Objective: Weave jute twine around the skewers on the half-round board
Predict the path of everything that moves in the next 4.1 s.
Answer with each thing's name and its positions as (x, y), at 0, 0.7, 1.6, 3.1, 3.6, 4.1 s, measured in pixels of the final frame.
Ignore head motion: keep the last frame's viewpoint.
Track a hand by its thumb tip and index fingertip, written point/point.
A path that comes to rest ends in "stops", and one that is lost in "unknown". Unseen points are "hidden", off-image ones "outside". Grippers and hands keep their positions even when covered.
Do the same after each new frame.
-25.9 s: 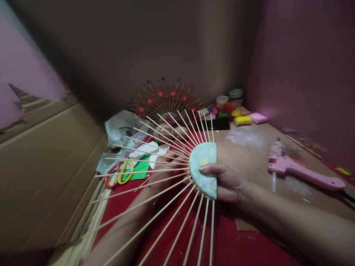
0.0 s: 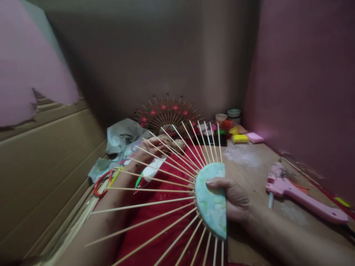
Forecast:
light blue half-round board with wooden skewers: (207, 198) (204, 202) (208, 202) (203, 193) (206, 188) (218, 179)
strand of jute twine: hidden (178, 160) (193, 169) hidden hidden (203, 163)
right hand: (207, 186)/(201, 182) (204, 191)/(197, 187) (210, 190)/(203, 185) (205, 171)/(204, 172) (207, 166)/(205, 167) (211, 160)/(208, 163)

